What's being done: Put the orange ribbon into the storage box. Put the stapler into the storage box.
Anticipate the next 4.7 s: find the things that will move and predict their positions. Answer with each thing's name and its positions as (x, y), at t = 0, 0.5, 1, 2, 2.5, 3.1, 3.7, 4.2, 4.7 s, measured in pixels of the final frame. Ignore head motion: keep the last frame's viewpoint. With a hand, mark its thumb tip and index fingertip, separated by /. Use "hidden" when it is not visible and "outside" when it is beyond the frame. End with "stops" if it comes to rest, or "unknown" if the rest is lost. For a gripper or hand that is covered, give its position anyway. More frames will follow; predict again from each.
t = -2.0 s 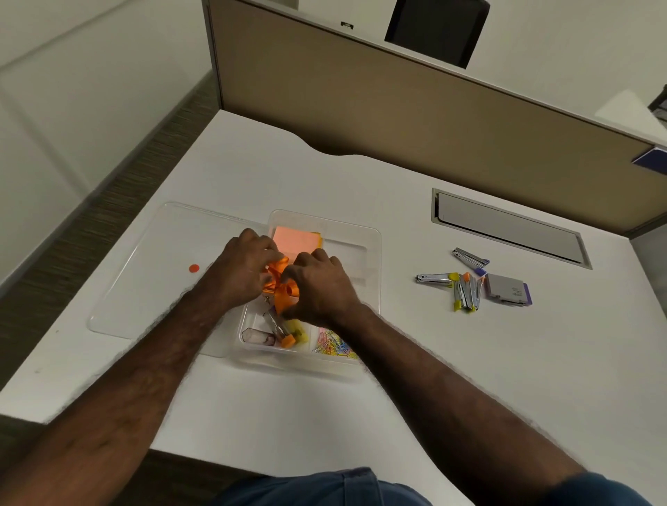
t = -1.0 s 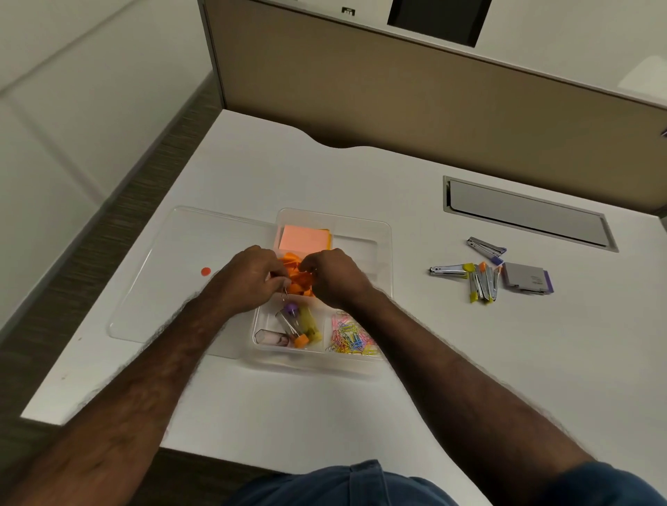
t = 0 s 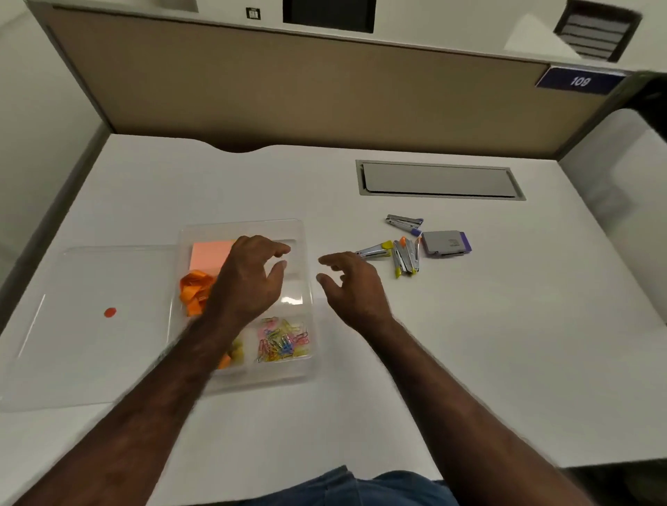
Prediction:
yellow-tipped metal stapler: (374, 251) (374, 251) (376, 259) (402, 238) (398, 244) (369, 266) (267, 228) (223, 237) (262, 223)
purple-tipped metal stapler: (404, 223) (404, 223) (404, 223) (411, 224) (401, 236) (374, 262) (274, 229) (231, 241) (268, 222)
bunch of orange and yellow staplers: (405, 258) (405, 258) (403, 261) (425, 284) (427, 293) (411, 284) (313, 237) (265, 247) (282, 251)
left hand: (287, 266)/(290, 251) (387, 270)/(382, 244) (382, 267)/(378, 253) (414, 242)/(409, 212) (403, 254)/(391, 243) (376, 275)/(368, 288) (283, 229)/(280, 242) (235, 238)/(233, 254) (272, 233)/(262, 230)
right hand: (326, 275)/(328, 261) (402, 268)/(423, 253) (411, 278)/(414, 262) (432, 297)/(437, 280) (431, 302)/(436, 292) (416, 290)/(416, 298) (317, 247)/(324, 246) (262, 253)/(275, 241) (292, 242)/(290, 227)

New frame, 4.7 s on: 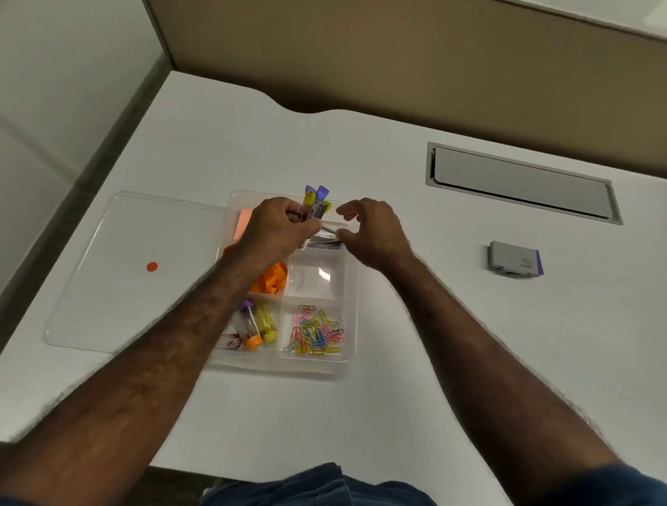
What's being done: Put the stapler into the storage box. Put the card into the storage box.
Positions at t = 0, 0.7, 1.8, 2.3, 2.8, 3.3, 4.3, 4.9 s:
yellow-tipped metal stapler: (310, 206) (333, 231) (319, 240) stops
purple-tipped metal stapler: (317, 204) (340, 222) (322, 233) stops
bunch of orange and yellow staplers: (326, 239) (322, 222) stops
gray card: (513, 259) (513, 259) (506, 255) (500, 259) (489, 290) (482, 304) (463, 300) (382, 300)
purple card: (539, 262) (539, 262) hidden (522, 248) (509, 268) (497, 269) (460, 322) hidden
left hand: (320, 220)/(309, 213) (329, 243)/(326, 226) (474, 261)/(471, 242) (501, 282)/(492, 253) (487, 309)/(479, 270) (474, 319)/(471, 297) (440, 305)/(454, 302) (362, 288)/(369, 285)
right hand: (339, 232)/(340, 213) (362, 240)/(367, 221) (501, 268)/(528, 243) (500, 278)/(512, 252) (511, 297)/(516, 274) (510, 286)/(521, 271) (495, 311)/(484, 292) (409, 304)/(409, 282)

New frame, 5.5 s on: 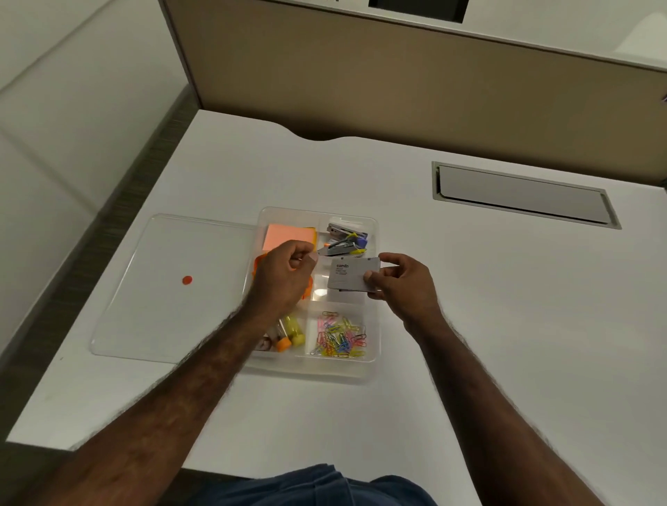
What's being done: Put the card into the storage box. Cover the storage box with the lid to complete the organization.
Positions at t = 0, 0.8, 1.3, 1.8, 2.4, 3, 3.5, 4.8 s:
gray card: (353, 274) (344, 282) (338, 286) stops
clear lid with red dot: (187, 280) (187, 280) (187, 280) (192, 280) (175, 289) (138, 227) (287, 231) (316, 272)
left hand: (308, 254)/(308, 247) (202, 263)/(201, 256) (138, 306)/(112, 300) (120, 328)/(94, 323) (73, 337)/(80, 334) (20, 291)/(27, 282) (192, 273)/(200, 263) (235, 308)/(243, 305)
right hand: (367, 277)/(380, 262) (299, 275)/(301, 262) (161, 372)/(184, 328) (157, 409)/(190, 348) (146, 403)/(171, 355) (185, 292)/(215, 258) (339, 260)/(349, 247) (368, 302)/(377, 291)

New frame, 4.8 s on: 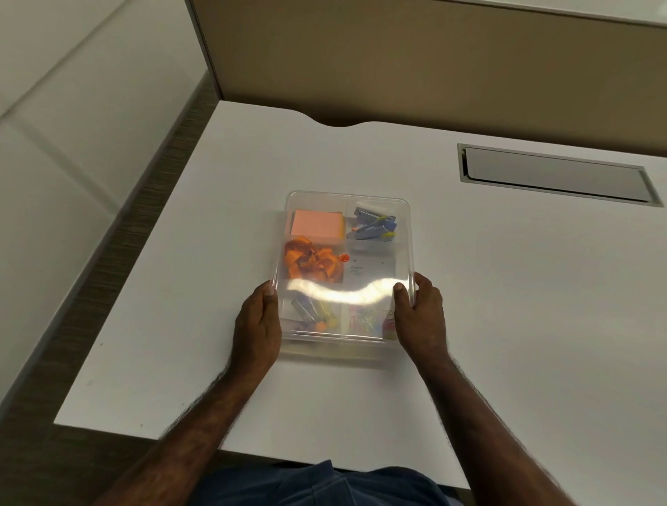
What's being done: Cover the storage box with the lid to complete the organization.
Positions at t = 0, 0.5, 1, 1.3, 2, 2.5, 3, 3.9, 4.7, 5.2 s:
clear lid with red dot: (344, 259) (344, 260) (345, 259) (344, 259) (362, 231) (373, 221) (370, 223) (349, 251) (344, 260) (344, 261)
left hand: (270, 292)/(276, 290) (270, 291)/(279, 299) (257, 306)/(269, 291) (259, 314)/(267, 293) (281, 330)/(282, 306) (279, 312)/(278, 308) (282, 299)/(284, 286) (282, 289)/(275, 268) (278, 297)/(273, 288) (275, 294)/(275, 288)
right hand: (403, 285)/(411, 274) (402, 284)/(411, 275) (414, 281)/(415, 277) (411, 282)/(417, 276) (429, 268)/(428, 257) (437, 263)/(437, 252) (437, 266)/(437, 254) (425, 276)/(426, 265) (416, 285)/(417, 273) (413, 287)/(411, 274)

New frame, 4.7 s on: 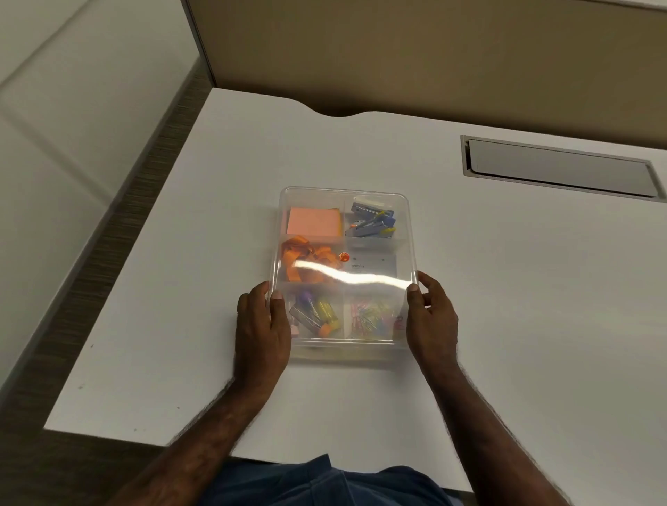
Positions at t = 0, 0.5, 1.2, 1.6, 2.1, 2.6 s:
left hand: (275, 298)/(270, 288) (273, 295)/(273, 288) (295, 177)/(290, 202) (300, 178)/(296, 192) (287, 178)/(286, 194) (283, 266)/(273, 258)
right hand: (418, 285)/(419, 272) (416, 288)/(413, 273) (426, 208)/(409, 223) (416, 206)/(407, 216) (422, 200)/(405, 213) (411, 265)/(408, 270)

